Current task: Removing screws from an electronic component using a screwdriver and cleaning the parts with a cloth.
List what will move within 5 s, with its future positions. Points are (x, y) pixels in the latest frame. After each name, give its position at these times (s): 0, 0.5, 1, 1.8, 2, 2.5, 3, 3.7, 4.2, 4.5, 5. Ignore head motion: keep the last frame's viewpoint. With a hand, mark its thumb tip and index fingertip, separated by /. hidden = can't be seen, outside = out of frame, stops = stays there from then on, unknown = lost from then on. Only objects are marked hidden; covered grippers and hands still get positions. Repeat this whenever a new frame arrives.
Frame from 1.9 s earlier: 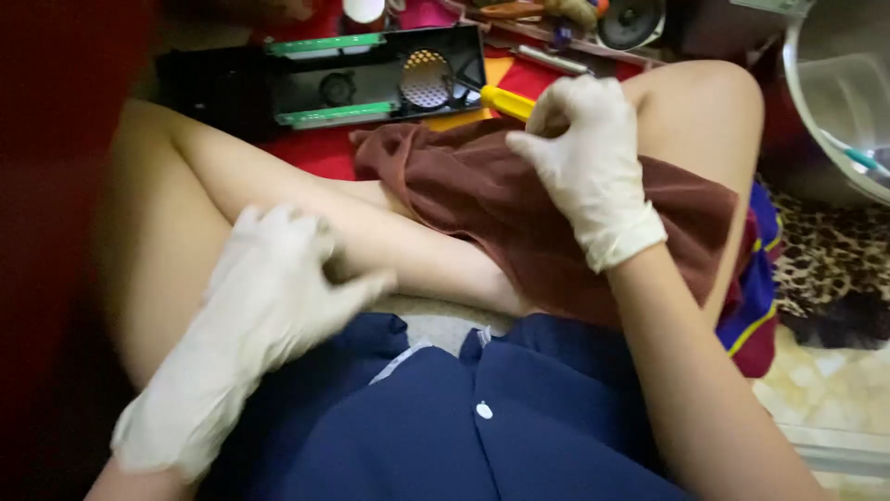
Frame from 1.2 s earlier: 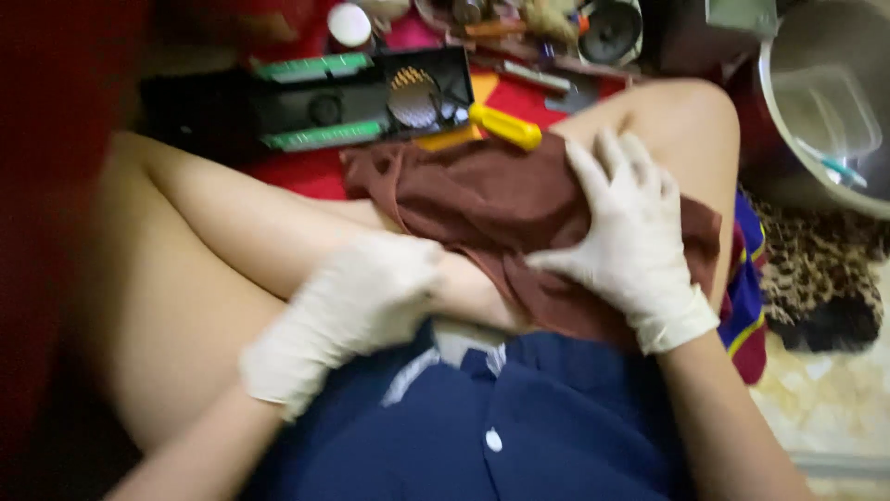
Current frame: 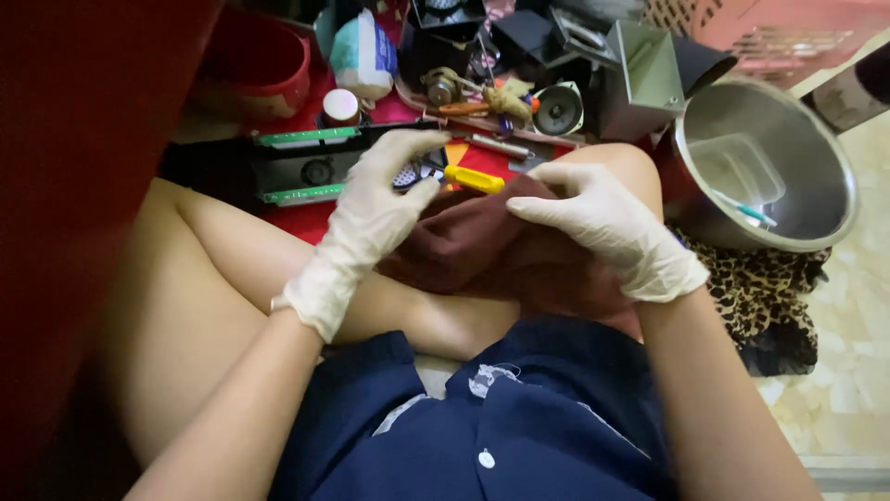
brown cloth: (494, 248) (501, 209) (460, 247) (464, 244) (468, 242) (462, 245) (441, 260) (457, 227) (509, 277) (523, 276) (514, 282)
left hand: (440, 185)/(450, 139) (451, 188)/(449, 144) (418, 196)/(406, 196) (446, 178)/(451, 167) (444, 175)/(450, 166) (456, 175)/(455, 164) (463, 216)/(486, 185) (385, 179)/(393, 147) (383, 193)/(400, 189) (431, 246)/(414, 183) (443, 375)/(462, 288)
right hand: (509, 212)/(511, 194) (572, 194)/(569, 161) (556, 231)/(523, 236) (497, 264)/(493, 253) (493, 264)/(489, 252) (490, 259)/(489, 243) (477, 245)/(461, 196) (537, 225)/(523, 202) (675, 182)/(651, 168) (632, 215)/(659, 166) (529, 259)/(532, 201)

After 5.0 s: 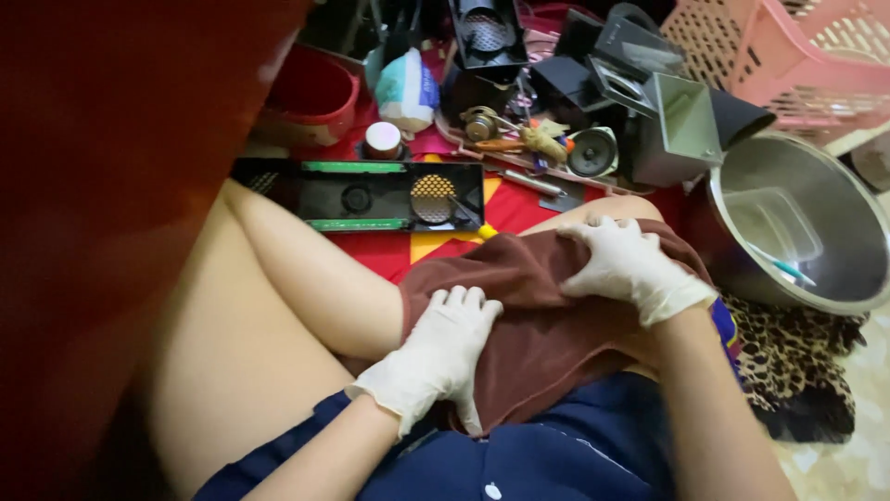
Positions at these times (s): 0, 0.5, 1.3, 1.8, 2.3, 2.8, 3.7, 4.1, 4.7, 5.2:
yellow-handled screwdriver: (483, 231) (483, 224) (511, 181) (550, 164) (524, 204) (510, 207) (469, 186) (453, 183) (461, 189) (456, 197)
long black speaker housing with green circuit strips: (355, 196) (355, 196) (360, 191) (379, 194) (379, 193) (377, 195) (376, 190) (372, 191) (380, 195) (381, 197)
left hand: (464, 406)/(489, 319) (405, 219)/(398, 188) (384, 227)/(368, 153) (421, 233)/(399, 162) (425, 234)/(399, 154) (424, 234)/(399, 153) (420, 234)/(397, 157) (422, 225)/(399, 147) (409, 181)/(399, 145) (416, 212)/(392, 146)
right hand: (557, 295)/(561, 238) (468, 244)/(500, 225) (487, 190)/(504, 174) (546, 119)/(535, 111) (503, 204)/(525, 175) (498, 201)/(511, 187) (456, 164)/(479, 163) (449, 168)/(470, 160) (459, 209)/(467, 187) (463, 215)/(447, 192)

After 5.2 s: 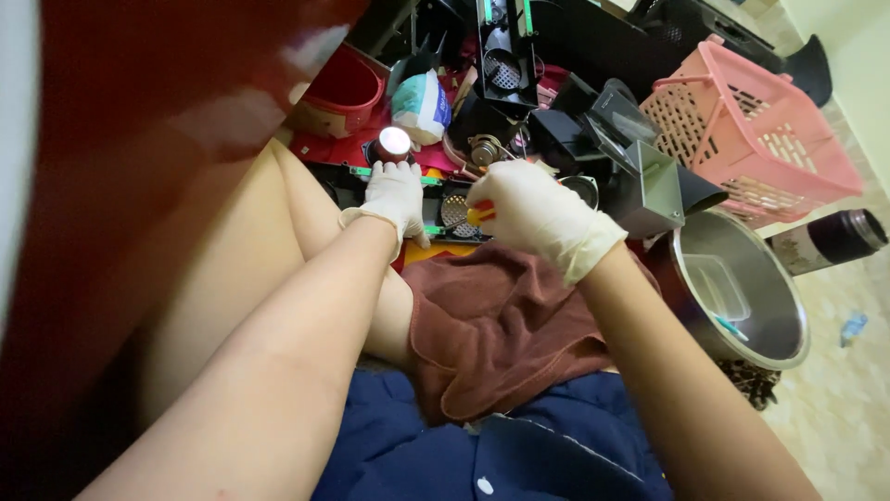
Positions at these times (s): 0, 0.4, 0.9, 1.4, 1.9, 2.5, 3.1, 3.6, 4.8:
yellow-handled screwdriver: (480, 213) (484, 192) (474, 207) (464, 220) (476, 221) (481, 215) (487, 208) (499, 202) (479, 220)
left hand: (423, 229)/(411, 166) (425, 236)/(418, 146) (457, 231)/(464, 237) (454, 226)/(460, 230) (461, 232)/(466, 225) (484, 235)/(479, 225) (474, 209)/(484, 207) (481, 212)/(479, 193) (482, 238)/(486, 212)
right hand: (484, 229)/(471, 208) (463, 205)/(484, 192) (463, 210)/(478, 208) (467, 225)/(465, 213) (480, 205)/(519, 231) (461, 240)/(453, 220) (468, 216)/(490, 199) (484, 192)/(522, 201) (458, 229)/(478, 193)

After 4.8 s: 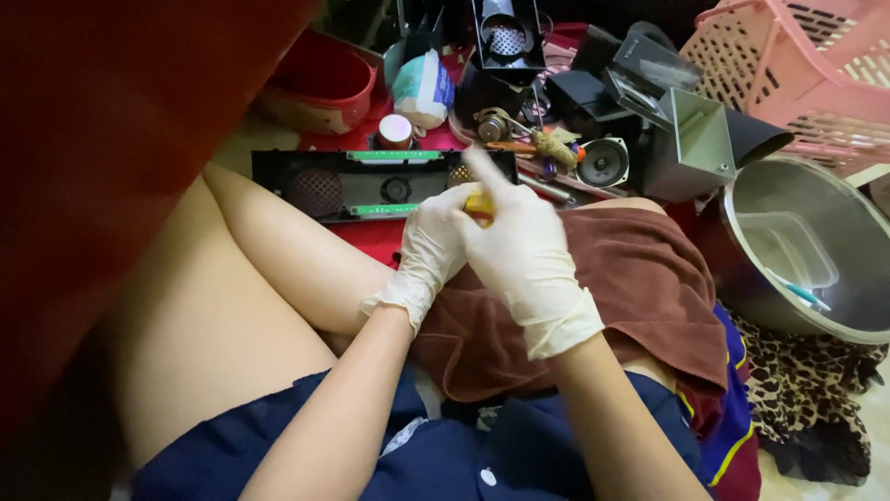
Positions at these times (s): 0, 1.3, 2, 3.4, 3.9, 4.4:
yellow-handled screwdriver: (477, 205) (485, 213) (481, 213) (492, 216) (523, 212) (560, 210)
left hand: (487, 222)/(486, 194) (485, 217)/(485, 212) (491, 222)/(487, 188) (484, 225)/(494, 199) (425, 226)/(419, 192) (453, 215)/(453, 209)
right hand: (448, 218)/(467, 176) (480, 198)/(517, 219) (473, 227)/(483, 199) (475, 229)/(486, 194) (508, 202)/(531, 196) (585, 198)/(583, 213)

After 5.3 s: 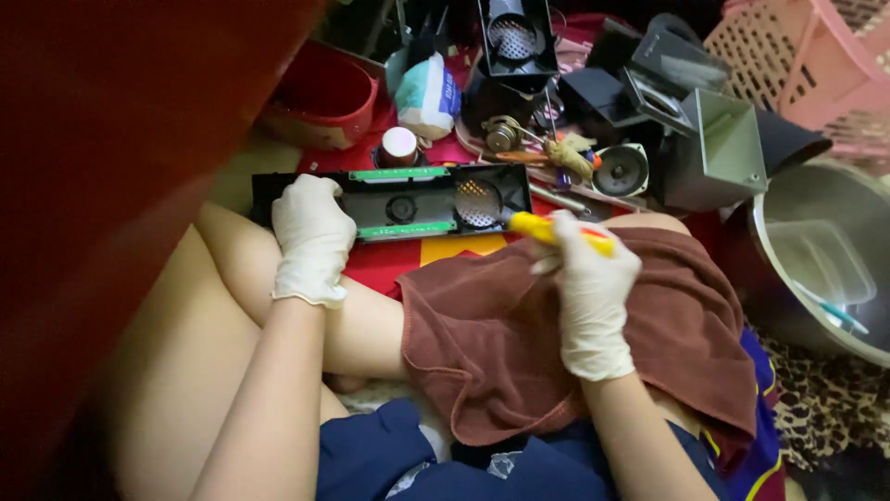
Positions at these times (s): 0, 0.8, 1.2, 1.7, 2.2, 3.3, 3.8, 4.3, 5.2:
yellow-handled screwdriver: (542, 230) (407, 225) (360, 220) (391, 207) (376, 226) (390, 225) (403, 239) (404, 248) (389, 219)
long black speaker housing with green circuit strips: (395, 205) (378, 201) (379, 187) (410, 176) (414, 201) (401, 198) (407, 192) (403, 192) (395, 196)
left hand: (331, 209)/(345, 191) (341, 204)/(351, 187) (342, 206)/(352, 190) (360, 243)/(368, 226) (370, 233)/(378, 216) (381, 237)/(386, 221) (388, 244)/(390, 221) (391, 243)/(393, 221) (395, 239)/(395, 218)
right hand: (558, 210)/(551, 228) (387, 219)/(402, 209) (343, 236)/(338, 213) (346, 221)/(397, 202) (362, 249)/(383, 221) (359, 234)/(396, 223) (392, 257)/(399, 227) (410, 279)/(390, 239) (360, 229)/(387, 212)

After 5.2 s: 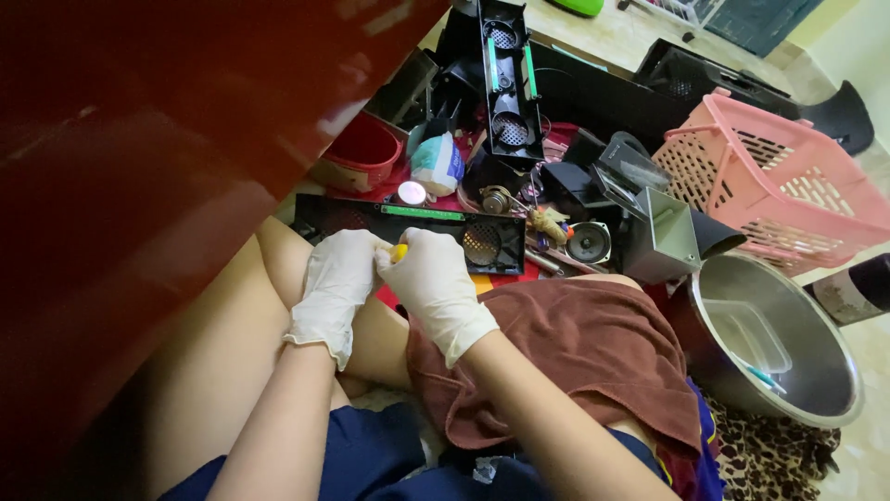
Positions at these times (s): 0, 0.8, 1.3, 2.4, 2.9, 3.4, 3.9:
yellow-handled screwdriver: (398, 253) (408, 261) (398, 255) (391, 245) (395, 245) (395, 247) (444, 231)
long black speaker housing with green circuit strips: (414, 230) (417, 222) (411, 230) (414, 235) (416, 232) (422, 244) (450, 252)
left hand: (399, 273)/(401, 255) (398, 265)/(400, 249) (401, 264)/(401, 248) (396, 259)/(395, 246) (397, 258)/(397, 239) (402, 265)/(399, 249) (449, 258)/(442, 244)
right hand: (376, 256)/(398, 247) (396, 281)/(386, 269) (371, 257)/(410, 247) (430, 259)/(465, 217) (442, 272)/(447, 199) (457, 280)/(448, 214) (489, 286)/(470, 217)

